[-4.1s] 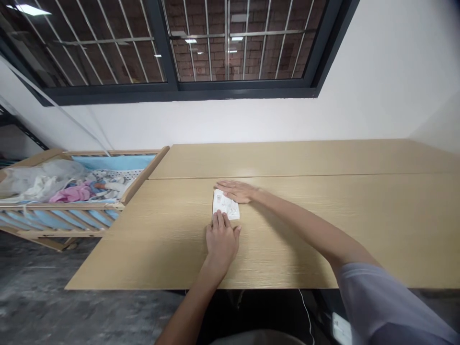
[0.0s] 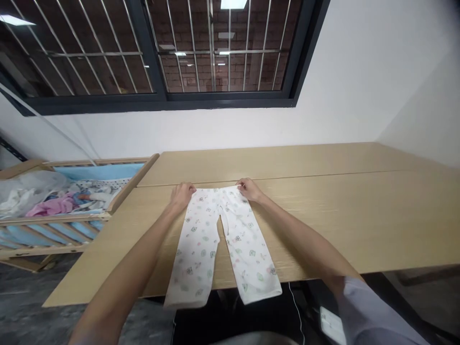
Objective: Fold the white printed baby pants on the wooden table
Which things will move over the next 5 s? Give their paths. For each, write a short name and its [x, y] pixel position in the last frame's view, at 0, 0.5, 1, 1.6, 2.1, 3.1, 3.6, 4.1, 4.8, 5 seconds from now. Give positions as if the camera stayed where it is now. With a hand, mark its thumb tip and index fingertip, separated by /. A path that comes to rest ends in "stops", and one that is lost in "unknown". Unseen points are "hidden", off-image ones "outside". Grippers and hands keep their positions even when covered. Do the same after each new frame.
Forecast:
white printed baby pants: [221, 240] [220, 225] [220, 224] [204, 228] [199, 234] [199, 234] [199, 227] [210, 240] [210, 211] [210, 211]
left hand: [194, 189]/[195, 192] [208, 183]/[203, 180] [278, 270]/[266, 268] [204, 263]/[198, 286] [172, 279]/[171, 291] [202, 296]/[200, 268] [188, 290]/[191, 268] [190, 301]/[206, 294] [201, 191]/[200, 192] [211, 219]/[201, 215]
right hand: [240, 187]/[237, 188] [238, 184]/[237, 182] [237, 184]/[238, 183] [214, 177]/[216, 177] [190, 184]/[195, 184] [199, 195]/[195, 187] [202, 282]/[195, 269] [233, 295]/[218, 295] [216, 190]/[214, 193] [205, 200]/[200, 191]

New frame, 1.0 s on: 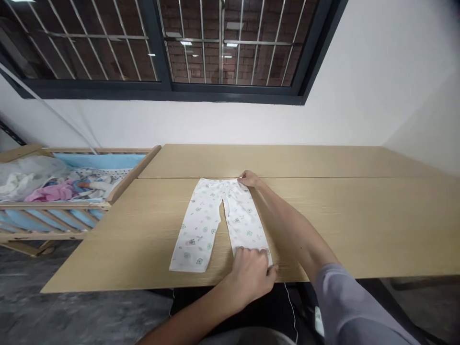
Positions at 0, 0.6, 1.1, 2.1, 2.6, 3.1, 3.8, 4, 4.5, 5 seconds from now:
white printed baby pants: [221, 220] [205, 224] [200, 229] [200, 229] [201, 222] [212, 236] [212, 207] stops
left hand: [279, 270]/[266, 267] [205, 259]/[199, 281] [171, 272]/[170, 284] [201, 290]/[201, 263] [187, 284]/[192, 263] [190, 297]/[207, 290] [204, 186]/[203, 187] [213, 215]/[203, 210] [218, 238]/[208, 223] [198, 232]/[204, 227]
right hand: [240, 181]/[241, 180] [217, 173]/[219, 173] [193, 178]/[198, 179] [201, 189]/[197, 181] [202, 278]/[195, 264] [234, 292]/[219, 292] [218, 186]/[216, 188] [208, 195]/[203, 185] [205, 201]/[197, 192] [210, 205]/[212, 203]

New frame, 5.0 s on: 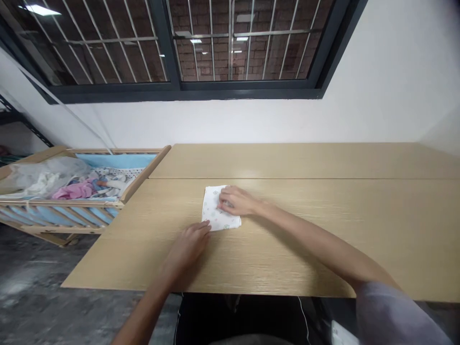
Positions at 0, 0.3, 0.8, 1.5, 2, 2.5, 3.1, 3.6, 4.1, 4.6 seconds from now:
white printed baby pants: [220, 208] [222, 206] [230, 205] [228, 201] [228, 202] [231, 197] [231, 205] [229, 210] [231, 206] [231, 206]
left hand: [206, 234]/[212, 228] [206, 231]/[215, 229] [216, 196]/[217, 197] [235, 206]/[229, 190] [228, 214]/[225, 194] [221, 201]/[223, 196] [226, 209]/[220, 202] [247, 229]/[235, 219] [243, 232]/[231, 217] [223, 210]/[218, 210]
right hand: [219, 207]/[220, 205] [241, 225]/[235, 226] [244, 196]/[241, 197] [231, 204]/[227, 190] [234, 210]/[233, 191] [240, 202]/[237, 187] [230, 194]/[233, 186] [224, 209]/[212, 199] [230, 203]/[221, 192] [240, 183]/[235, 174]

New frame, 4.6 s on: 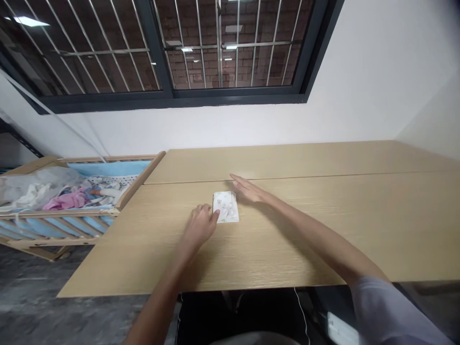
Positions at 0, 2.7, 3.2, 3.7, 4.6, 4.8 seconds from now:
white printed baby pants: [226, 207] hidden [114, 323] [225, 237] [232, 225] [230, 226]

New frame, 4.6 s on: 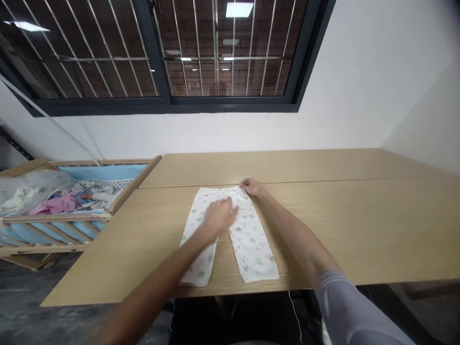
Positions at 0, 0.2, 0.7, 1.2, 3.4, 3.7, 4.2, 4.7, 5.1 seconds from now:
white printed baby pants: [227, 230] [225, 231] [219, 232] [203, 237] [206, 239] [206, 219] [210, 212] [208, 212] [209, 216]
left hand: [237, 209]/[231, 209] [291, 274]/[271, 272] [259, 265]/[255, 286] [182, 278]/[180, 302] [176, 308]/[195, 287] [193, 206]/[199, 203] [218, 219]/[209, 210] [223, 247]/[212, 236] [222, 247]/[212, 233]
right hand: [240, 186]/[241, 186] [238, 188]/[240, 188] [233, 184]/[234, 181] [202, 185]/[202, 181] [224, 288]/[213, 285] [217, 202]/[212, 199] [213, 194]/[211, 187] [193, 234]/[183, 226] [203, 201]/[197, 192]

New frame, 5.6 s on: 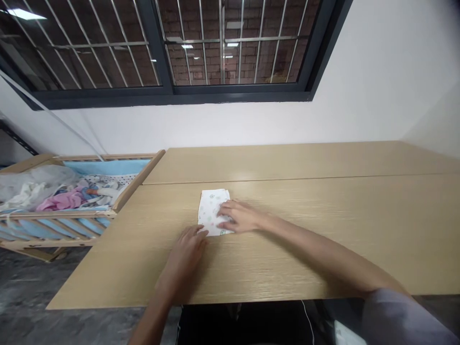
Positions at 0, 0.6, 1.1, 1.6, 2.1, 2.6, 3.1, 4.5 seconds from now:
left hand: [204, 240]/[210, 233] [203, 234]/[205, 238] [204, 197]/[204, 201] [226, 213]/[216, 197] [225, 217]/[216, 197] [208, 213]/[215, 205] [217, 216]/[211, 207] [211, 215]/[206, 217]
right hand: [220, 226]/[218, 218] [234, 228]/[231, 231] [226, 194]/[227, 193] [218, 222]/[211, 201] [227, 221]/[227, 198] [231, 211]/[224, 199] [222, 196]/[226, 187] [228, 200]/[223, 189]

